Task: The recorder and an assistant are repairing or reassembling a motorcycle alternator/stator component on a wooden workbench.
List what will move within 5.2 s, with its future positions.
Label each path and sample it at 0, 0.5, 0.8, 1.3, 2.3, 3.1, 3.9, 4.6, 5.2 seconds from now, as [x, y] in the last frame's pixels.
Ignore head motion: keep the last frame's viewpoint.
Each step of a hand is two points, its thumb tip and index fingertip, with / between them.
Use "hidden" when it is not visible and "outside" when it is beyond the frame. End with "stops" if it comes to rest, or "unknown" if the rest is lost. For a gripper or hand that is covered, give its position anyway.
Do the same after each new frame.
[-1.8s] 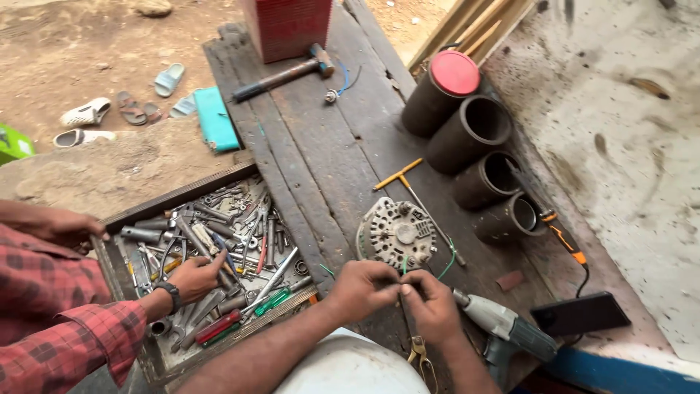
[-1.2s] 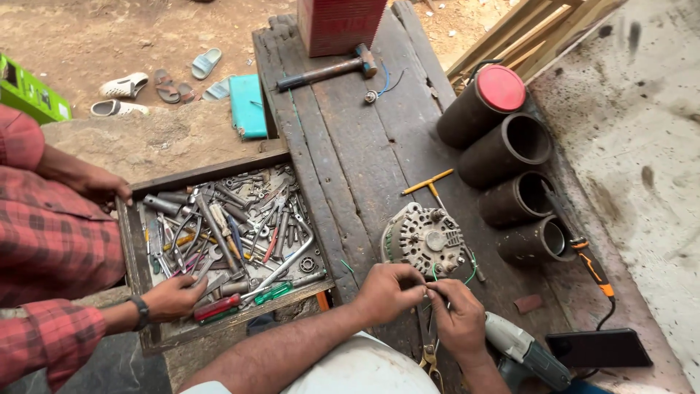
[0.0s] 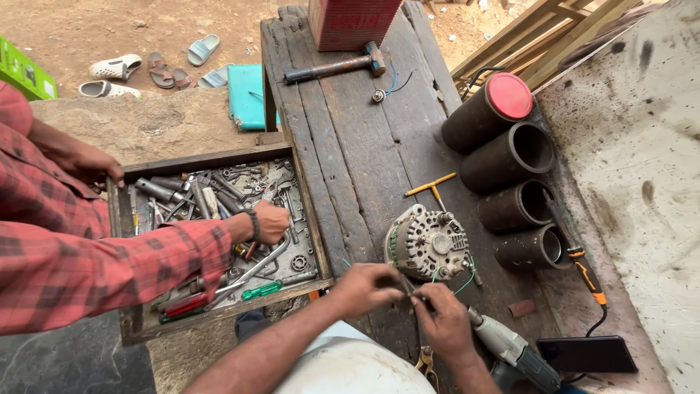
green wire with ring terminal: [466, 283] [461, 282] [473, 267] [472, 266] [458, 269] [465, 275] [462, 270] [461, 263] [460, 262]
left hand: [398, 295]/[397, 284] [304, 214]/[304, 212] [296, 213]/[295, 211] [292, 216]/[287, 210] [399, 239]/[400, 236] [440, 259]/[443, 256] [434, 269]/[431, 259] [436, 255]/[435, 250] [432, 261]/[432, 256]
right hand: [415, 300]/[416, 294] [427, 312]/[433, 302] [429, 314]/[434, 305] [431, 315]/[435, 307] [410, 308]/[412, 301] [416, 302]/[417, 298] [442, 279]/[444, 275] [436, 269]/[435, 265] [434, 271]/[433, 267]

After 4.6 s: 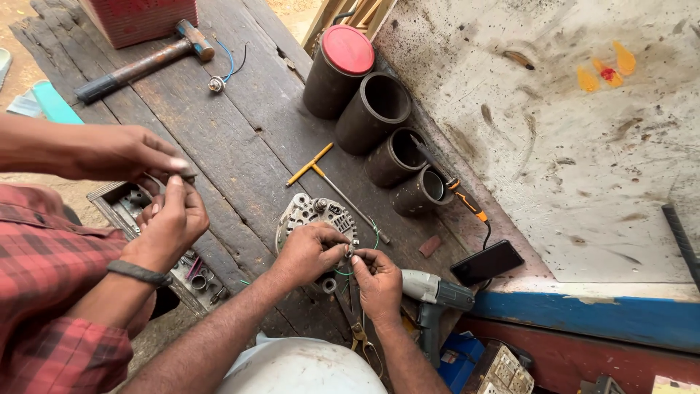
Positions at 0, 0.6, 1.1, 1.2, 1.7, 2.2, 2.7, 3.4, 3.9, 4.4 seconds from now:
green wire with ring terminal: [376, 241] [377, 240] [379, 237] [380, 237] [386, 239] [393, 240] [382, 252] [374, 250] stops
flat metal washer: hidden hidden hidden hidden hidden [194, 223] [194, 223] [245, 274] [285, 313] [292, 322]
small metal nut: hidden hidden hidden hidden hidden hidden [242, 270] [272, 287] [294, 300] [302, 312]
left hand: [345, 249]/[345, 243] [345, 255]/[346, 248] [346, 258]/[347, 253] [344, 258]/[347, 253] [344, 252]/[353, 245] [217, 241]/[240, 225] [212, 246]/[253, 226] [248, 262]/[300, 258] [244, 263]/[321, 275] [240, 272]/[328, 277]
right hand: [354, 259]/[353, 255] [354, 261]/[352, 256] [356, 262]/[360, 256] [358, 263]/[361, 253] [386, 261]/[383, 252] [377, 270]/[367, 267] [303, 293]/[301, 283] [302, 292]/[298, 282] [311, 307]/[304, 295] [309, 321]/[308, 308]

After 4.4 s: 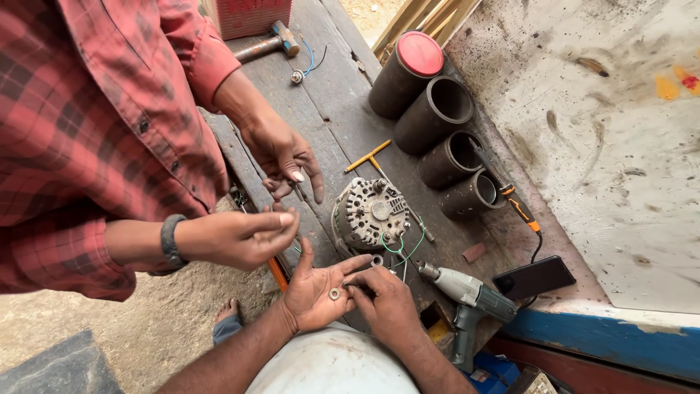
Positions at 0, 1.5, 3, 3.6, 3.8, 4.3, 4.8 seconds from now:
green wire with ring terminal: [417, 246] [417, 246] [417, 246] [417, 246] [417, 246] [417, 246] [423, 224]
flat metal washer: [334, 293] [336, 292] [369, 287] [361, 280] [366, 280] [395, 244] [397, 230]
left hand: [299, 236]/[372, 259] [298, 235]/[369, 255] [366, 286]/[366, 289] [355, 277]/[356, 285] [362, 277]/[361, 286] [394, 241]/[391, 245] [394, 228]/[393, 220]
right hand: [352, 292]/[353, 281] [357, 304]/[356, 292] [374, 286]/[371, 289] [383, 288]/[373, 283] [383, 287]/[375, 279] [403, 252]/[408, 238] [400, 239]/[398, 225]

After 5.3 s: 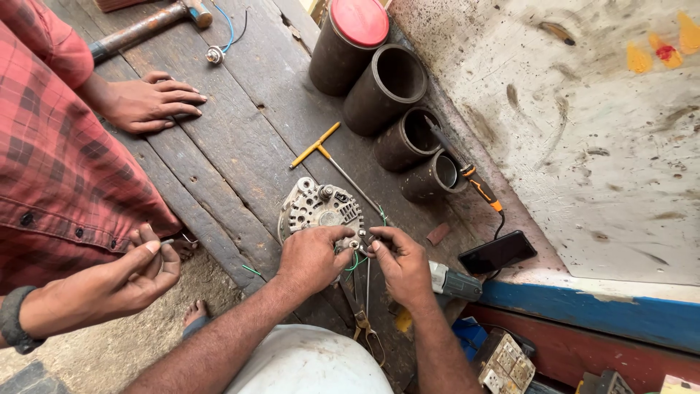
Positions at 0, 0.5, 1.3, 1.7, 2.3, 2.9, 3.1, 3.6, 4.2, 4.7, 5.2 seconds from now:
green wire with ring terminal: [384, 220] [383, 230] [384, 222] [384, 220] [384, 217] hidden hidden hidden hidden [404, 240] [404, 240]
small metal nut: [369, 244] [357, 245] [353, 241] [353, 239] [351, 241] [352, 242] hidden hidden hidden [354, 245] [354, 245]
right hand: [374, 244]/[370, 231] [358, 256]/[357, 243] [358, 250]/[356, 238] [353, 247]/[357, 239] [354, 249]/[354, 236] [353, 250]/[357, 237] [351, 248]/[359, 241] [351, 249]/[357, 240] [353, 251]/[357, 241] [396, 223]/[389, 236] [368, 289]/[374, 290]

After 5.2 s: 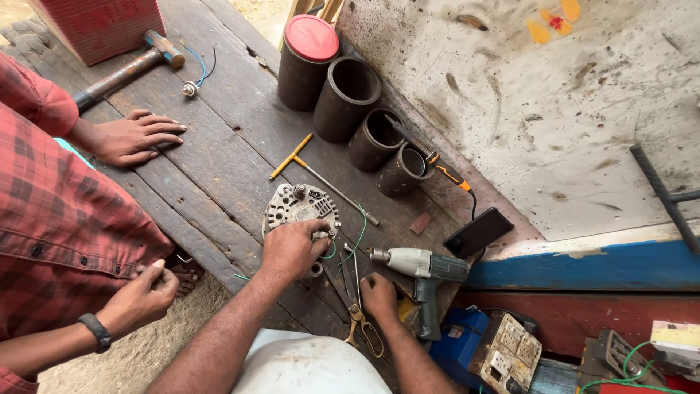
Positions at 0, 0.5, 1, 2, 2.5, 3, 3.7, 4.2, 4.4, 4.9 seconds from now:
silver ring spanner: [357, 278] [385, 251] [371, 212] [323, 277] [311, 192] [351, 270] [357, 205] [288, 251] [306, 218] [358, 200]
right hand: [361, 281]/[367, 281] [397, 256]/[388, 263] [359, 218]/[372, 216] [357, 346]/[354, 344] [292, 140]/[281, 123] [393, 307]/[398, 306] [385, 164]/[391, 150] [256, 319]/[253, 302] [237, 143]/[234, 143] [386, 152]/[403, 141]

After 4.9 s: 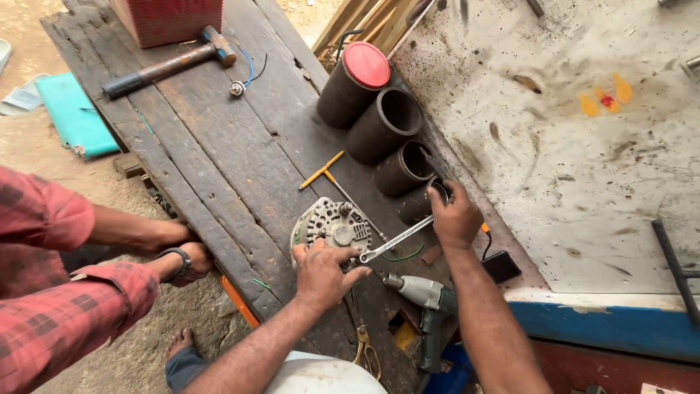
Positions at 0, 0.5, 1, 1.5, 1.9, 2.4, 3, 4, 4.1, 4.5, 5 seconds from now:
silver ring spanner: [401, 235] [398, 231] [402, 290] [405, 262] [407, 243] [338, 288] [405, 230] [357, 223] [356, 216] [370, 209] [385, 217]
left hand: [368, 273]/[358, 256] [365, 263]/[359, 252] [366, 265]/[359, 254] [369, 259]/[364, 248] [360, 258]/[361, 254] [358, 277]/[364, 252] [363, 264]/[363, 255] [359, 285]/[351, 263] [361, 280]/[354, 265] [359, 265]/[360, 258] [368, 271]/[361, 260]
right hand: [428, 192]/[446, 185] [423, 185]/[436, 180] [432, 334]/[431, 327] [270, 195]/[276, 191] [440, 220]/[445, 218] [292, 340]/[297, 335] [430, 192]/[437, 193] [310, 165]/[323, 163] [325, 158]/[337, 160] [356, 151]/[363, 159] [394, 169]/[404, 176]

